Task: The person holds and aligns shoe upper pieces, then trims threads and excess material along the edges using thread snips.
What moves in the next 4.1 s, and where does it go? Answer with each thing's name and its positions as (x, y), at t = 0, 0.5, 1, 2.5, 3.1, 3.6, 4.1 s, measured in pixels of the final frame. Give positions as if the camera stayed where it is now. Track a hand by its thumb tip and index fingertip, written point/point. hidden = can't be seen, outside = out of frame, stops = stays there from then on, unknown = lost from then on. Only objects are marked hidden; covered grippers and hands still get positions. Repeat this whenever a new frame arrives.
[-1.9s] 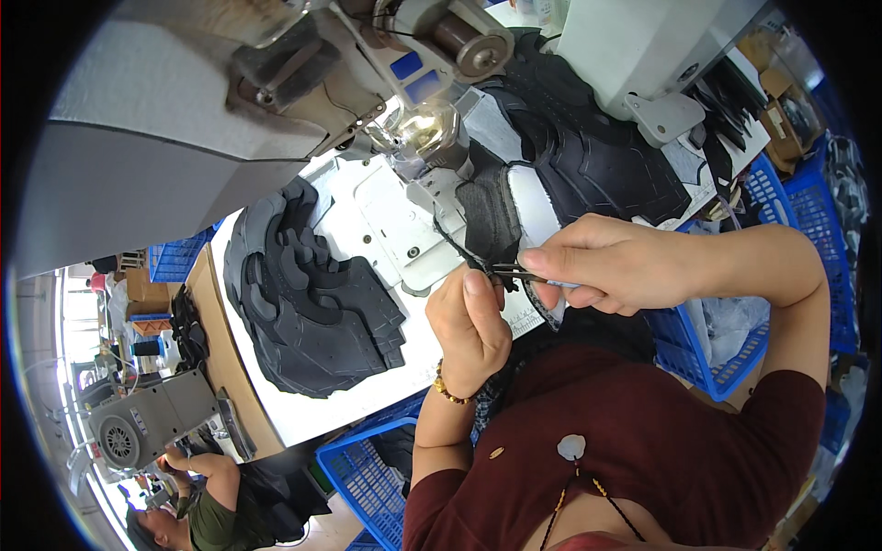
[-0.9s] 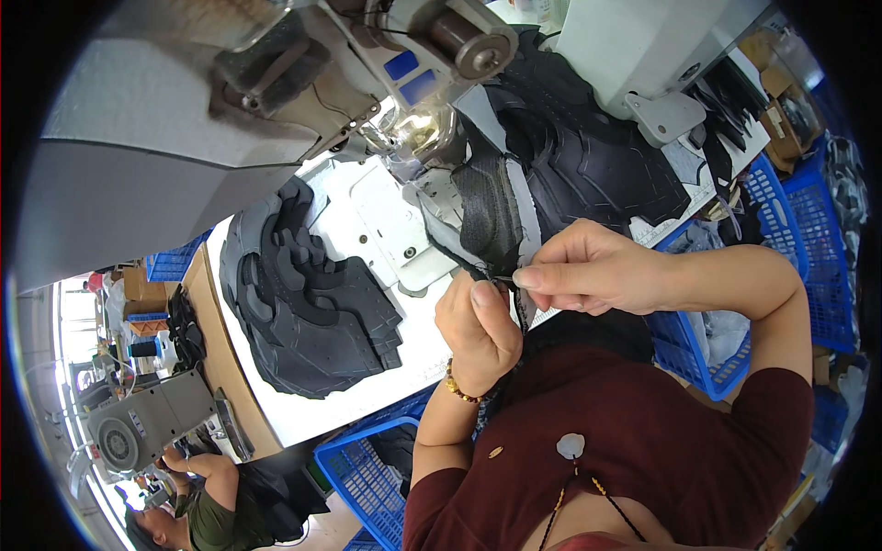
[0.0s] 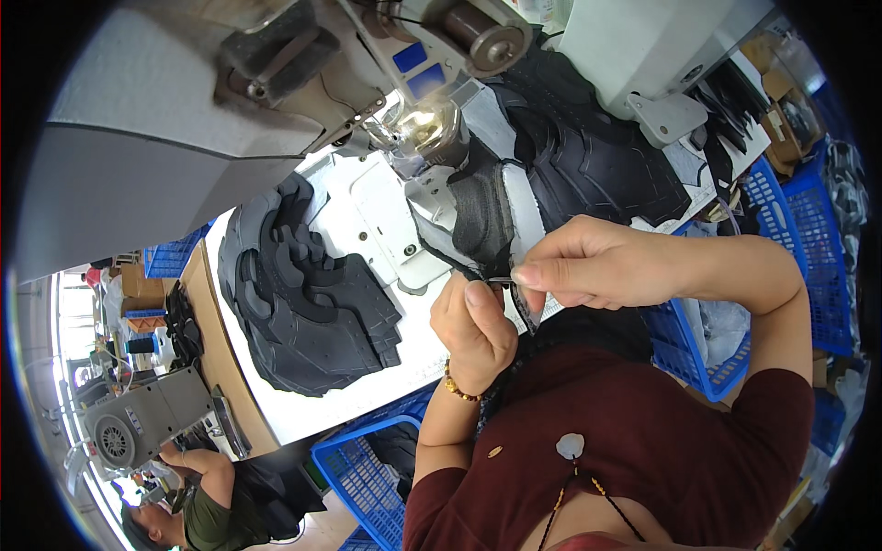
black shoe upper with white lining: (484, 226) (485, 226) (500, 280) (483, 225) (468, 225) (471, 235) (483, 233)
blue-handled thread snips: (504, 281) (507, 265) (509, 252) (497, 274) (504, 237) (517, 212) (504, 280)
left hand: (479, 280)/(488, 307) (476, 283)/(489, 309) (452, 278)/(491, 299) (473, 278)/(492, 300) (450, 283)/(473, 318) (431, 284)/(465, 312) (454, 290)/(483, 311)
right hand: (523, 276)/(551, 318) (526, 240)/(537, 284) (520, 273)/(503, 254) (511, 266)/(551, 308) (497, 274)/(494, 252) (501, 249)/(502, 231) (505, 264)/(556, 312)

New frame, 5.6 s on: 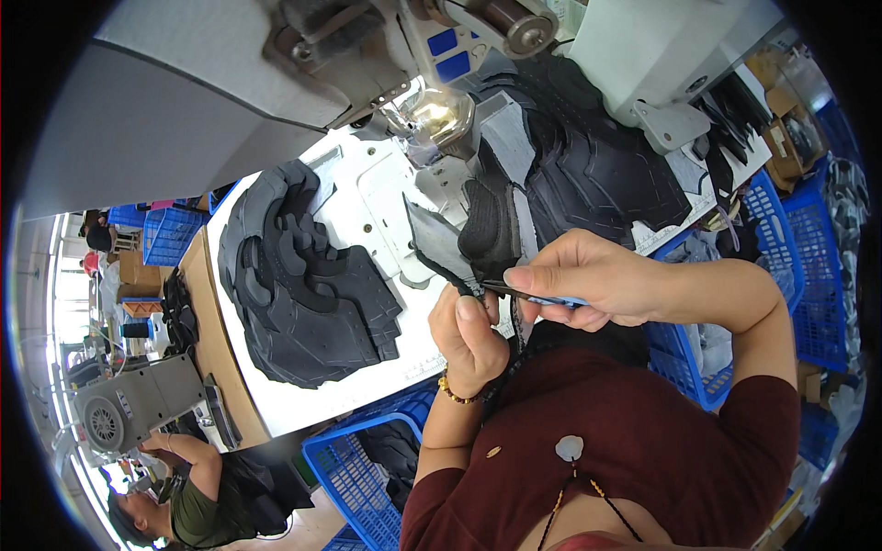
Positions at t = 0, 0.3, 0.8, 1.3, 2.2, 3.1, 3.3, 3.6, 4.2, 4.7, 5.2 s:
black shoe upper with white lining: (491, 234) (491, 237) (495, 253) (493, 253) (554, 261) (588, 271) (587, 269) (585, 264) (582, 279) (571, 247) (573, 252)
blue-handled thread snips: (535, 296) (535, 296) (562, 221) (531, 221) (573, 158) (614, 198) (601, 202) (609, 198) (578, 203) (670, 230) (656, 219)
left hand: (462, 296)/(483, 316) (468, 296)/(483, 318) (460, 299)/(479, 318) (409, 300)/(442, 316) (535, 268)/(535, 246) (558, 226)/(565, 243) (558, 226)/(563, 246) (553, 227)/(554, 257) (554, 231)/(537, 239) (529, 204)/(524, 239) (540, 205)/(551, 232)
right hand: (518, 269)/(545, 325) (519, 274)/(543, 326) (529, 262)/(522, 250) (516, 251)/(517, 236) (562, 213)/(542, 185) (598, 237)/(601, 234) (599, 227)/(603, 224) (601, 229)/(613, 239) (596, 237)/(608, 227) (643, 258)/(635, 246) (643, 251)/(652, 208)

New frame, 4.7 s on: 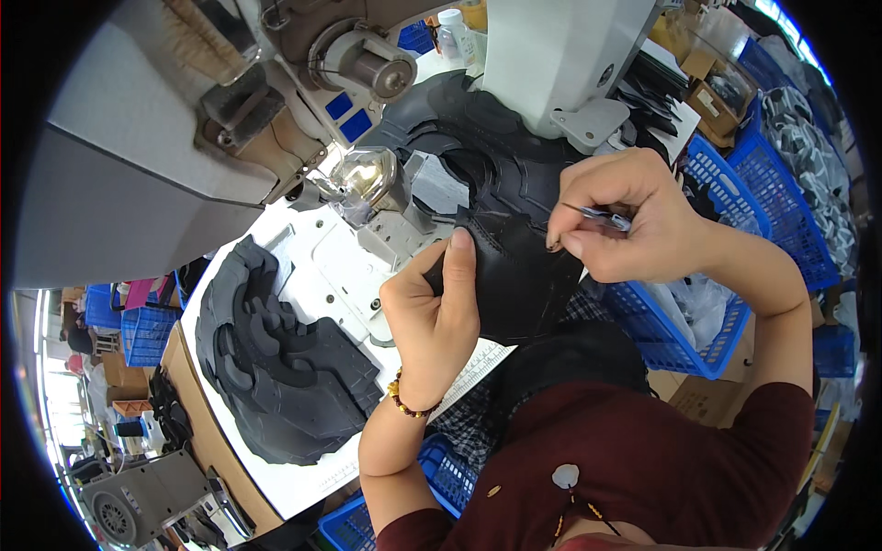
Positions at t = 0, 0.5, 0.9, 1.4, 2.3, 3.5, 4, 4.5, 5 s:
black shoe upper with white lining: (514, 264) (518, 269) (522, 293) (528, 301) (523, 313) (531, 289) (536, 302) (533, 304) (528, 280)
blue-handled thread snips: (601, 216) (586, 211) (544, 253) (547, 247) (543, 272) (538, 226) (516, 254) (531, 246) (636, 185)
left hand: (462, 235)/(469, 270) (473, 233)/(493, 257) (494, 244)/(506, 283) (507, 263)/(510, 282) (506, 272)/(499, 297) (494, 252)/(496, 257) (500, 269)/(487, 257) (493, 263)/(483, 255) (473, 241)/(485, 241)
right hand: (582, 251)/(572, 243) (582, 245)/(580, 203) (568, 267)/(571, 229) (568, 260)/(572, 225) (565, 289)/(567, 261) (540, 238)/(543, 232) (536, 257)/(518, 236) (542, 250)/(544, 229) (598, 231)/(585, 237)

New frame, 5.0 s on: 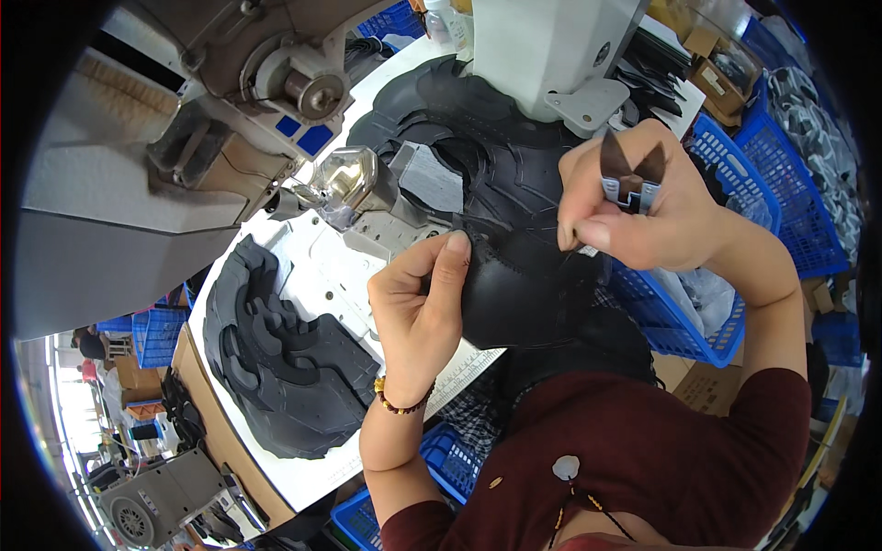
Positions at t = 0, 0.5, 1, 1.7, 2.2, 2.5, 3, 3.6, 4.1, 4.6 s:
black shoe upper with white lining: (520, 278) (524, 290) (520, 302) (517, 304) (514, 298) (516, 315) (525, 302) (528, 335) (498, 328) (481, 315)
blue-handled thread snips: (630, 179) (584, 218) (543, 259) (544, 242) (558, 187) (517, 272) (611, 232) (574, 318) (549, 299) (563, 299)
left hand: (459, 240)/(474, 238) (486, 252)/(497, 246) (491, 257)/(496, 258) (478, 250)/(495, 253) (480, 254)/(497, 248) (495, 273)/(498, 245) (508, 315)/(493, 262) (505, 310)/(499, 298) (464, 336)/(463, 326) (456, 346)/(439, 312)
right hand: (587, 232)/(574, 237) (590, 260)/(584, 208) (560, 274)/(565, 236) (554, 266)/(561, 220) (537, 257)/(524, 190) (510, 290)/(500, 259) (579, 269)/(569, 250) (558, 310)/(534, 310) (527, 326)/(509, 284) (527, 279)/(509, 261)

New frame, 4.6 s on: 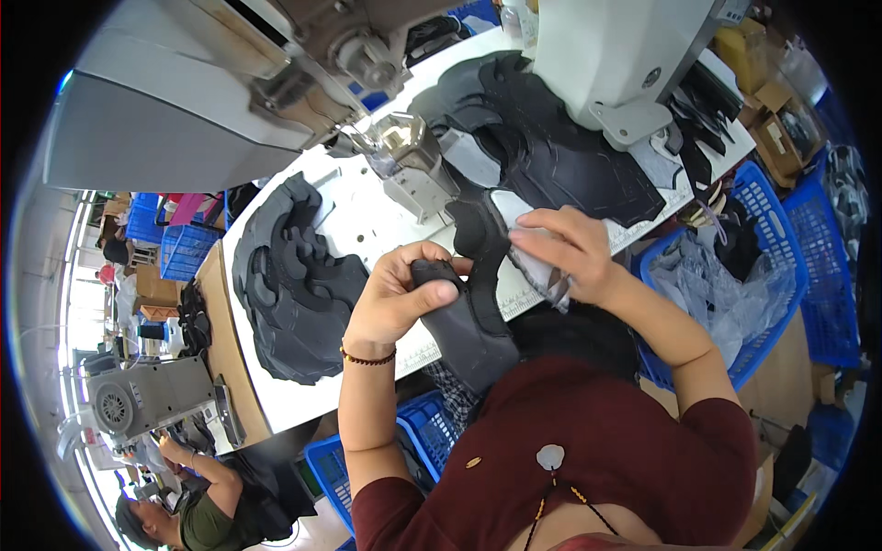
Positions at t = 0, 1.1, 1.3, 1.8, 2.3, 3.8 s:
black shoe upper with white lining: (482, 275) (469, 188) (466, 200) (459, 211) (434, 208) (414, 215)
blue-handled thread snips: (558, 282) (532, 93) (531, 106) (493, 96) (505, 157) (468, 187)
left hand: (454, 295)/(447, 264) (455, 229)/(455, 198) (446, 228)/(445, 195) (450, 232)/(447, 191) (426, 206)/(430, 192) (401, 190)/(413, 195)
right hand: (532, 258)/(516, 235) (500, 91)/(476, 70) (512, 88)/(474, 64) (486, 92)/(458, 86) (490, 156)/(441, 135) (447, 154)/(429, 151)

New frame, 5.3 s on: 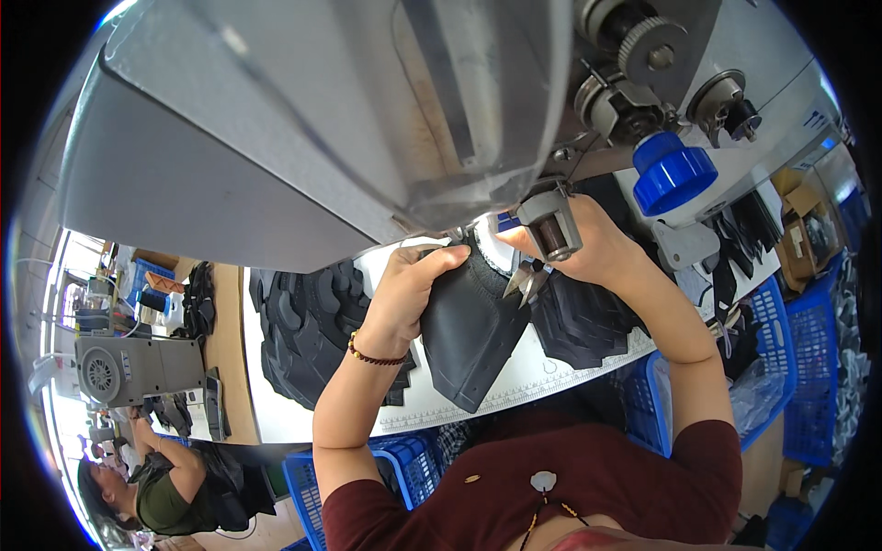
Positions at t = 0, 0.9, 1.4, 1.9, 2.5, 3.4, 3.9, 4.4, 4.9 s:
left hand: (459, 249)/(470, 253) (456, 269)/(472, 265) (459, 262)/(467, 259) (463, 254)/(469, 253) (462, 252)/(469, 238) (464, 251)/(469, 251) (459, 248)/(465, 242) (461, 249)/(465, 245) (448, 250)/(460, 250)
right hand: (523, 243)/(528, 237) (534, 248)/(516, 241) (530, 255)/(493, 257) (525, 259)/(505, 249) (519, 250)/(500, 239) (521, 252)/(499, 243) (516, 248)/(495, 241) (512, 250)/(497, 240) (526, 237)/(503, 236)

